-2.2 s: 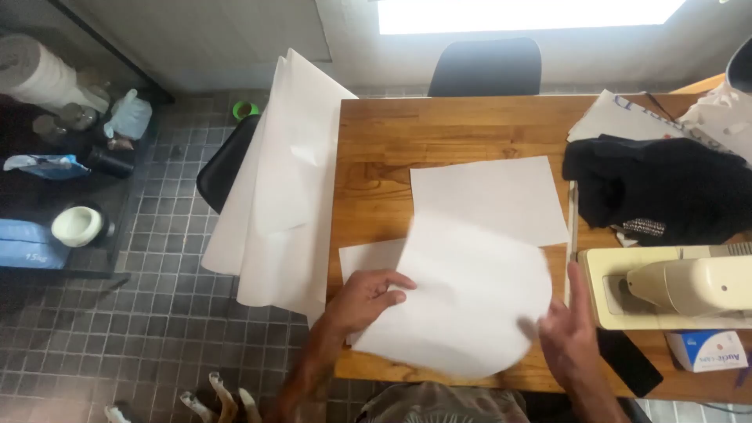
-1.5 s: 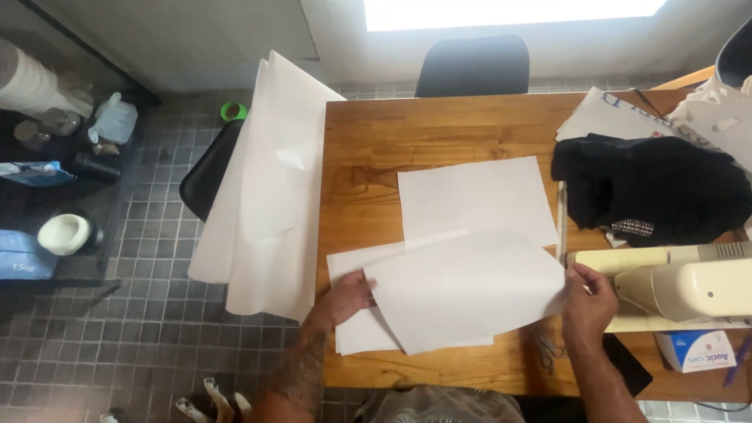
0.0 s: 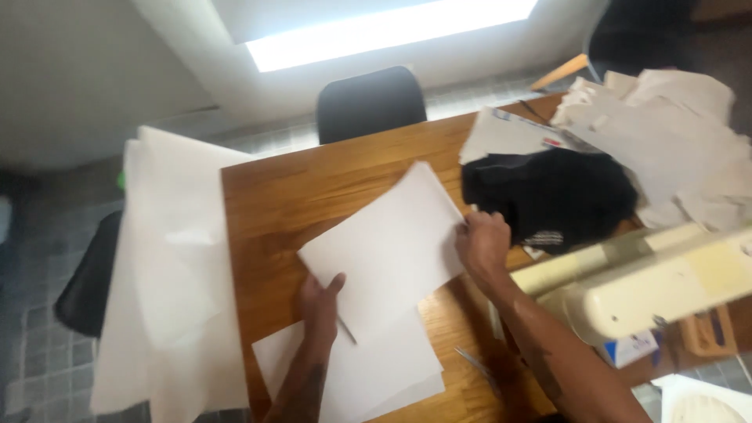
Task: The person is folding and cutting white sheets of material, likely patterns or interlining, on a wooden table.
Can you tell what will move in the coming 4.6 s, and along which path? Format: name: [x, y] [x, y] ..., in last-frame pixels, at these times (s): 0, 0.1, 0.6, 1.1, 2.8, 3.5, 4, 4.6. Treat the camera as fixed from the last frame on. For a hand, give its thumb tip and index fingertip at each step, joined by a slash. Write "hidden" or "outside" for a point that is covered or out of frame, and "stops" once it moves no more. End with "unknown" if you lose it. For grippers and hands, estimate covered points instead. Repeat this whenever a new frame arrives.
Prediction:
large white sheet: [385, 253] [384, 253] [365, 299] stops
small translucent white sheet: [646, 147] [646, 147] [660, 138] hidden [567, 186] [574, 198] stops
left hand: [353, 264]/[319, 266] [347, 284]/[329, 277] [362, 353]/[377, 376] [370, 374]/[366, 376] [328, 367]/[337, 367] [330, 374]/[322, 366] stops
right hand: [461, 228]/[467, 227] [454, 228]/[466, 215] [589, 154]/[605, 157] [554, 165]/[553, 173] [539, 175]/[548, 131] [427, 357]/[431, 346] stops

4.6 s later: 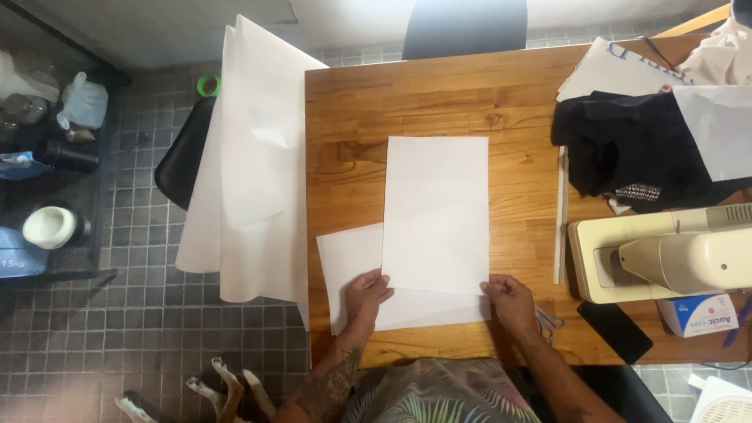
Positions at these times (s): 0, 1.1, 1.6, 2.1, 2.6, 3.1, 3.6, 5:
large white sheet: [436, 215] [439, 219] [448, 225] [441, 214] [433, 222] [431, 224] [430, 224] [437, 247]
large white sheet: hidden [388, 188] [396, 178] hidden hidden hidden hidden [431, 167]
left hand: [387, 277]/[378, 272] [391, 264]/[380, 264] [396, 269]/[390, 296] [385, 274]/[380, 275] [374, 287]/[372, 284] [373, 287]/[368, 276] [383, 287]/[377, 288] [380, 301]/[380, 282]
right hand: [485, 286]/[488, 279] [485, 286]/[482, 280] [482, 282]/[483, 271] [479, 290]/[480, 280] [467, 300]/[473, 308] [461, 299]/[467, 303] [465, 293]/[477, 293] [491, 329]/[476, 312]

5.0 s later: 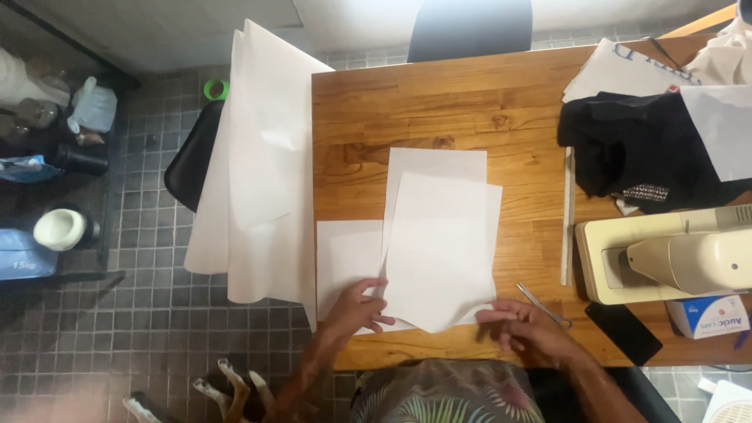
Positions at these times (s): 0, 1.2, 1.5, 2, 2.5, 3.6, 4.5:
large white sheet: [443, 248] [444, 220] [487, 219] [480, 245] [458, 269] [468, 287] [467, 293]
large white sheet: [437, 168] [459, 163] [426, 193] [450, 181] stops
large white sheet: [351, 254] [356, 226] [369, 182] [384, 160] stops
left hand: [387, 301]/[386, 282] [427, 271]/[409, 220] [410, 253]/[378, 198] [445, 211]/[445, 216] [449, 246]/[431, 244] [419, 221]/[417, 215] [467, 258]/[469, 255]
right hand: [498, 329]/[483, 313] [486, 222]/[496, 212] [517, 243]/[541, 237] [501, 279]/[503, 267] [503, 248]/[512, 228] [520, 253]/[527, 265] [483, 224]/[485, 223]

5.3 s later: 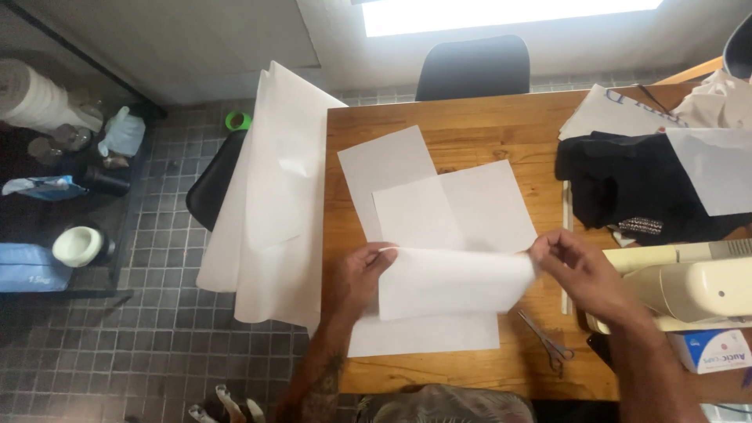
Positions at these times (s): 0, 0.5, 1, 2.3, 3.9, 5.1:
large white sheet: [454, 282] [468, 287] [464, 295] [427, 253] [396, 214] [448, 243]
metal scissors: [546, 342] [546, 342] [546, 342] [544, 341] [532, 394] [516, 304]
left hand: [394, 247]/[392, 244] [404, 283]/[408, 269] [428, 274]/[426, 293] [388, 234]/[393, 217] [364, 209]/[377, 199] [428, 290]/[440, 273]
right hand: [533, 258]/[530, 250] [494, 272]/[496, 261] [491, 279]/[495, 266] [550, 367]/[554, 347] outside/[490, 401] [468, 290]/[491, 318]

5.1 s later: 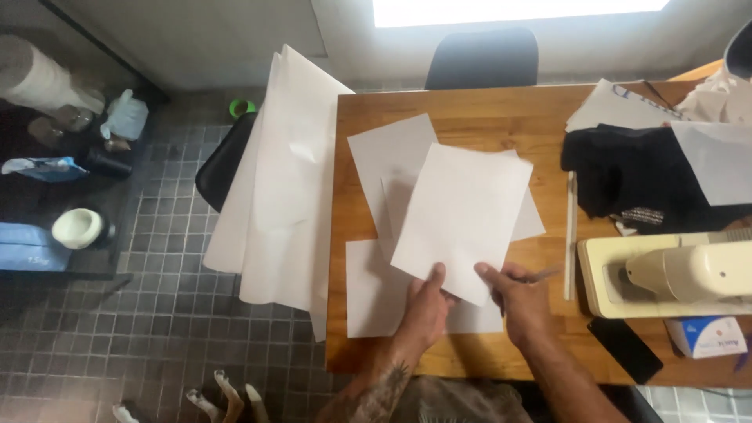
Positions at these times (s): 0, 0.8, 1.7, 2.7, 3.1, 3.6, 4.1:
large white sheet: [461, 222] [443, 259] [446, 250] [448, 264] [447, 262] [447, 262] [453, 265]
metal scissors: [526, 281] [492, 342] [477, 350] [479, 320] [479, 321] [479, 317] [483, 312]
left hand: [440, 268]/[450, 254] [460, 306]/[456, 313] [460, 295]/[460, 297] [468, 300]/[478, 317] [468, 301]/[477, 316] [467, 304]/[476, 318] [468, 314]/[468, 314]
right hand: [479, 268]/[501, 294] [489, 355]/[472, 341] [483, 378]/[458, 361] [487, 339]/[460, 324] [483, 341]/[460, 325] [483, 335]/[462, 319] [488, 329]/[465, 315]

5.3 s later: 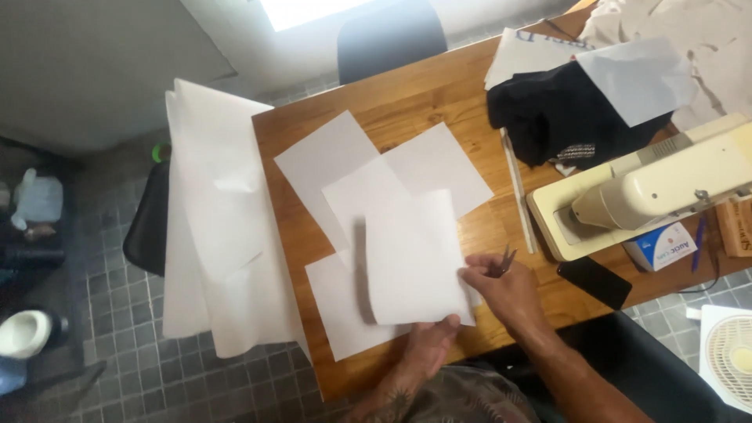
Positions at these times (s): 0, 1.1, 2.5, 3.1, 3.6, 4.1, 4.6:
large white sheet: [416, 260] [434, 286] [372, 220] [372, 245] [438, 308] [457, 334] [458, 303]
metal scissors: [503, 266] [553, 291] [527, 384] [525, 328] [544, 316] [563, 305] [615, 272]
left hand: [458, 317]/[452, 283] [381, 270]/[390, 247] [346, 227]/[352, 212] [334, 268]/[339, 246] [385, 293]/[376, 187] [457, 305]/[450, 285] [388, 274]/[385, 255]
right hand: [459, 274]/[466, 266] [481, 285]/[489, 304] outside/[517, 403] [463, 305]/[461, 305] [526, 342]/[517, 339] [500, 303]/[492, 267] [532, 249]/[530, 238]

